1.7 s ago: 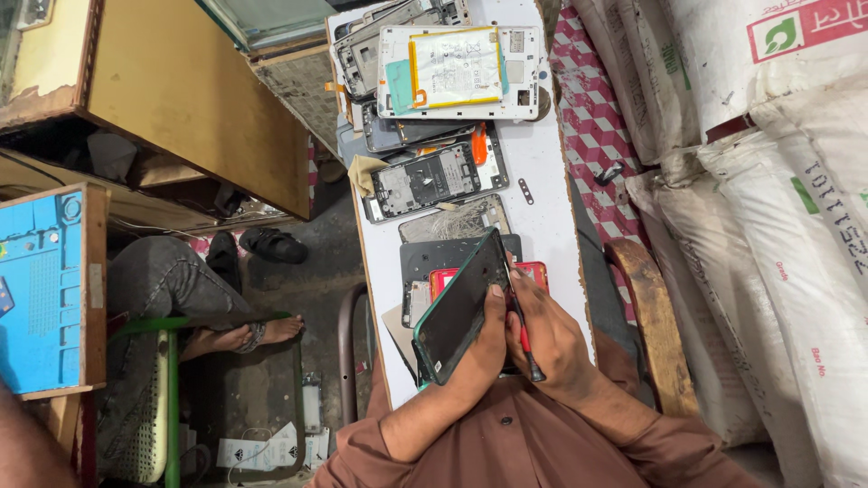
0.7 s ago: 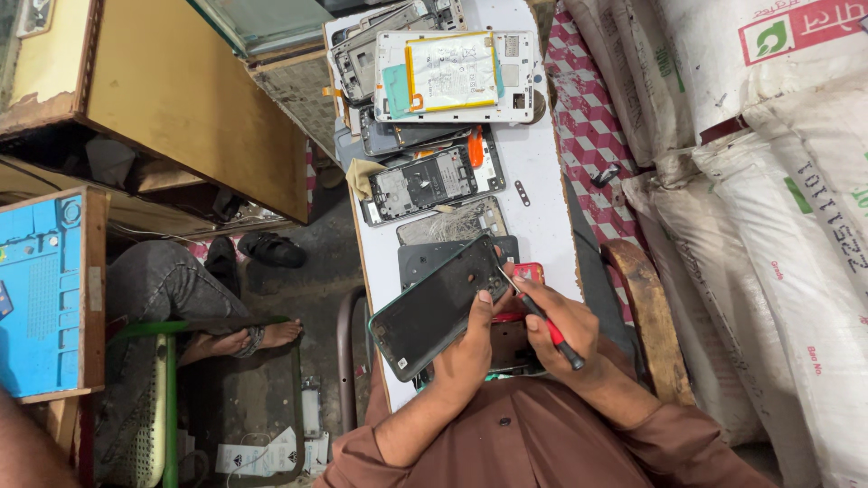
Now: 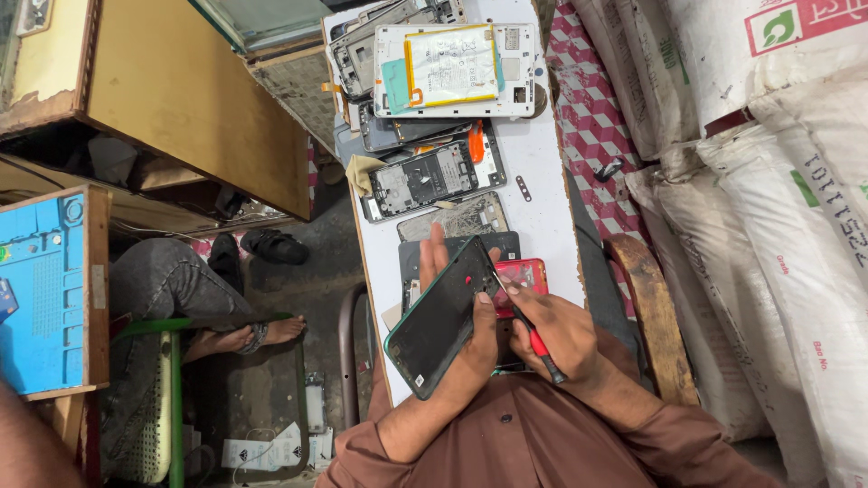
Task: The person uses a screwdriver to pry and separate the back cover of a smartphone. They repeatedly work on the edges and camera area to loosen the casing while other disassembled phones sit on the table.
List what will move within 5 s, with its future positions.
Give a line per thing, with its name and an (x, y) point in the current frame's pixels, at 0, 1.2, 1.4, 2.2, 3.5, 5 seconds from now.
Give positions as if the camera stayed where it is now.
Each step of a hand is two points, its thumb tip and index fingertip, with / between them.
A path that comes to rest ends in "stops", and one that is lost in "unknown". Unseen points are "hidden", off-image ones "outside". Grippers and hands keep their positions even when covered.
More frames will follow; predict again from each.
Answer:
red and black screwdriver: (533, 336) (527, 333) (530, 337) (528, 338) (552, 325) (701, 243)
left hand: (478, 292)/(434, 238) (488, 298)/(456, 259) (485, 295)/(446, 259) (487, 299)/(450, 265) (481, 296)/(446, 256) (476, 290)/(442, 252)
right hand: (517, 314)/(518, 287) (511, 311)/(515, 284) (515, 318)/(515, 290) (511, 316)/(513, 289) (532, 313)/(520, 286) (707, 216)/(681, 191)

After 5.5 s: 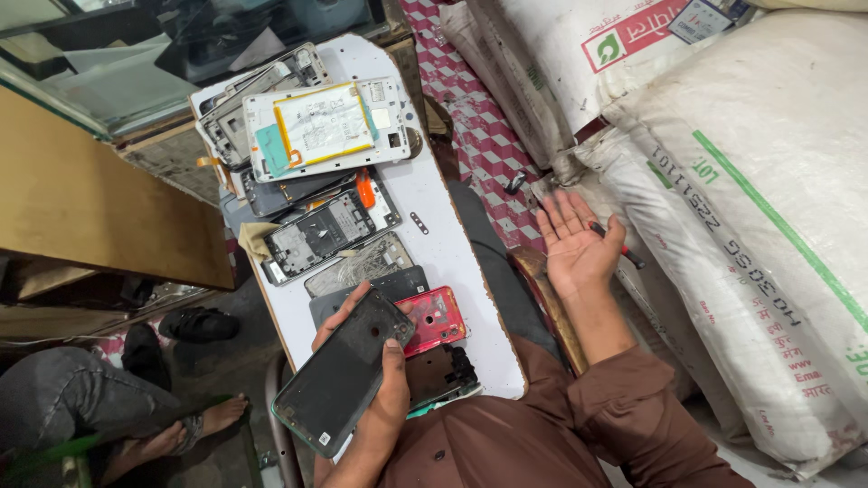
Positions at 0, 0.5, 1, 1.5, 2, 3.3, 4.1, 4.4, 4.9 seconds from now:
green phone back cover with black inside: (343, 371) (339, 367) (359, 352) (354, 362) (356, 363) (387, 377) (393, 375) (383, 361) (375, 325)
red and black screwdriver: (614, 241) (598, 229) (590, 234) (586, 232) (561, 293) (475, 371) (474, 369) (482, 354) (504, 325)
left hand: (392, 339)/(346, 313) (390, 338)/(345, 308) (408, 346)/(387, 293) (407, 347)/(382, 298) (406, 347)/(384, 302) (424, 346)/(397, 295) (430, 346)/(406, 297) (426, 350)/(402, 301) (416, 338)/(424, 310)
right hand: (615, 215)/(570, 194) (608, 205)/(558, 207) (562, 207)/(554, 203) (549, 218)/(550, 199) (535, 262)/(517, 239) (442, 336)/(446, 325) (446, 333)/(448, 323) (450, 329)/(454, 315) (481, 311)/(471, 291)

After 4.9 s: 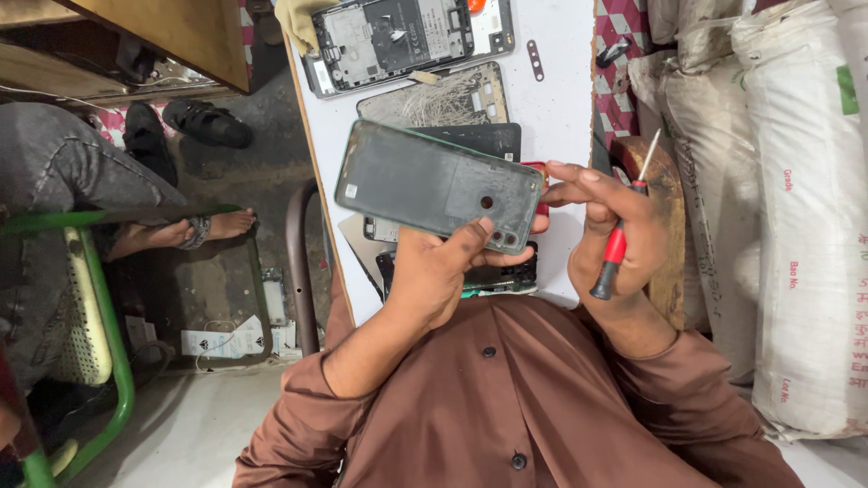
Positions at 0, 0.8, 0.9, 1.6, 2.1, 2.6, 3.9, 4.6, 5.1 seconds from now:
green phone back cover with black inside: (438, 186) (453, 142) (462, 127) (448, 99) (459, 107) (497, 124) (463, 100) (445, 102) (456, 102)
red and black screwdriver: (620, 232) (597, 225) (586, 228) (550, 222) (541, 224) (550, 217) (535, 231) (540, 222) (544, 224)
left hand: (487, 216)/(503, 184) (492, 219)/(501, 204) (492, 214)/(497, 198) (464, 161)/(470, 152) (467, 166)/(467, 158) (469, 171)/(471, 157) (466, 162)/(470, 149) (434, 154)/(457, 140) (457, 159)/(466, 138)
right hand: (595, 205)/(587, 175) (544, 203)/(563, 191) (535, 209)/(551, 194) (521, 205)/(526, 180) (516, 201)/(516, 184) (519, 196)/(521, 179) (505, 212)/(503, 194) (508, 201)/(506, 186) (514, 203)/(512, 188)

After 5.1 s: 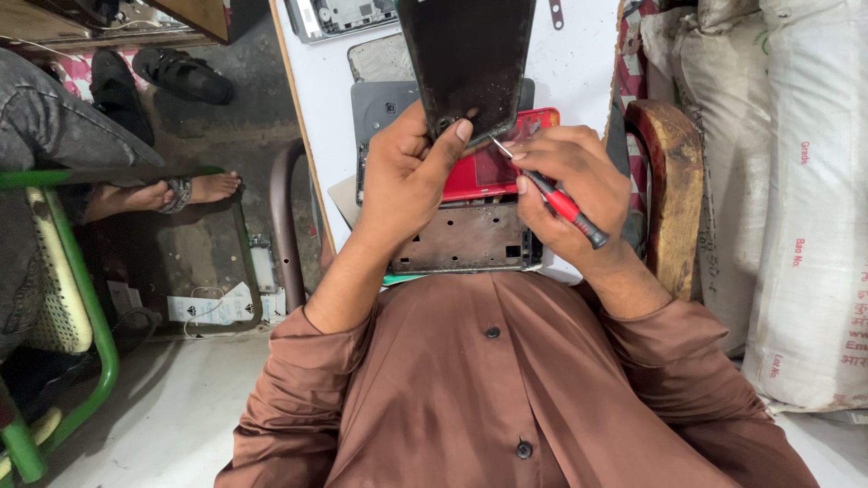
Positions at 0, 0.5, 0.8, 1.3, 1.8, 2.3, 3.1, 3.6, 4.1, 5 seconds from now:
green phone back cover with black inside: (465, 58) (483, 65) (522, 92) (551, 98) (578, 110) (586, 128) (533, 89) (533, 88) (517, 83) (511, 98)
red and black screwdriver: (557, 198) (571, 192) (578, 191) (582, 189) (577, 184) (569, 191) (567, 189) (565, 187) (578, 182) (572, 182)
left hand: (464, 125)/(474, 101) (467, 127)/(478, 105) (473, 137)/(484, 114) (479, 141)/(503, 110) (477, 153)/(517, 110) (469, 160)/(507, 121) (470, 137)/(470, 123) (469, 135)/(468, 118) (471, 133)/(459, 123) (470, 139)/(456, 130)
right hand: (525, 175)/(525, 157) (536, 169)/(540, 150) (532, 166)/(542, 149) (534, 167)/(542, 149) (535, 167)/(539, 145) (529, 172)/(532, 148) (524, 170)/(528, 151) (524, 169)/(524, 150) (531, 164)/(533, 151) (534, 167)/(535, 151)

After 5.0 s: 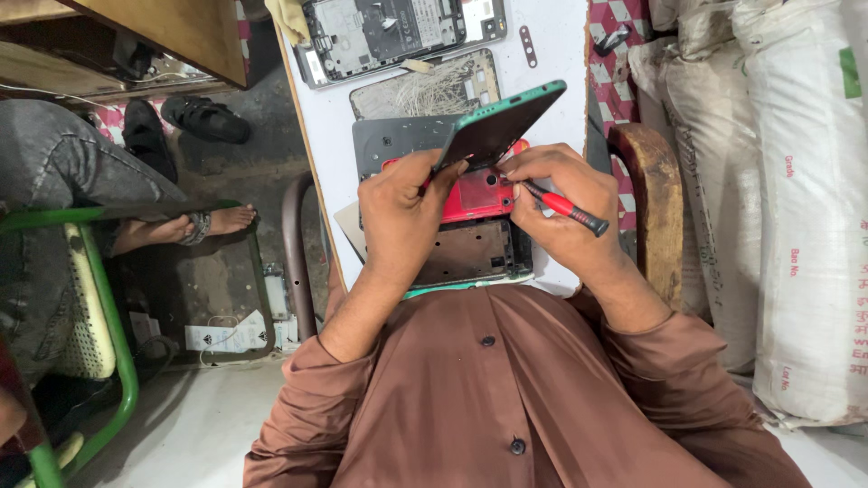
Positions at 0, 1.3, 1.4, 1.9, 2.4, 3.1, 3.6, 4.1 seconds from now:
green phone back cover with black inside: (495, 129) (506, 144) (506, 141) (507, 136) (505, 130) (498, 125) (489, 121) (468, 100)
red and black screwdriver: (553, 202) (550, 203) (548, 202) (543, 205) (541, 209) (538, 211) (551, 220) (623, 174)
left hand: (460, 166)/(446, 159) (457, 172)/(455, 158) (457, 171)/(457, 155) (457, 169)/(458, 154) (458, 167)/(455, 157) (456, 166)/(450, 154) (456, 168)/(444, 160) (452, 165)/(419, 185)
right hand: (519, 190)/(518, 176) (514, 195)/(511, 177) (513, 193)/(507, 176) (506, 192)/(504, 179) (505, 197)/(503, 184) (503, 200)/(496, 186) (511, 204)/(506, 191) (581, 157)/(575, 157)

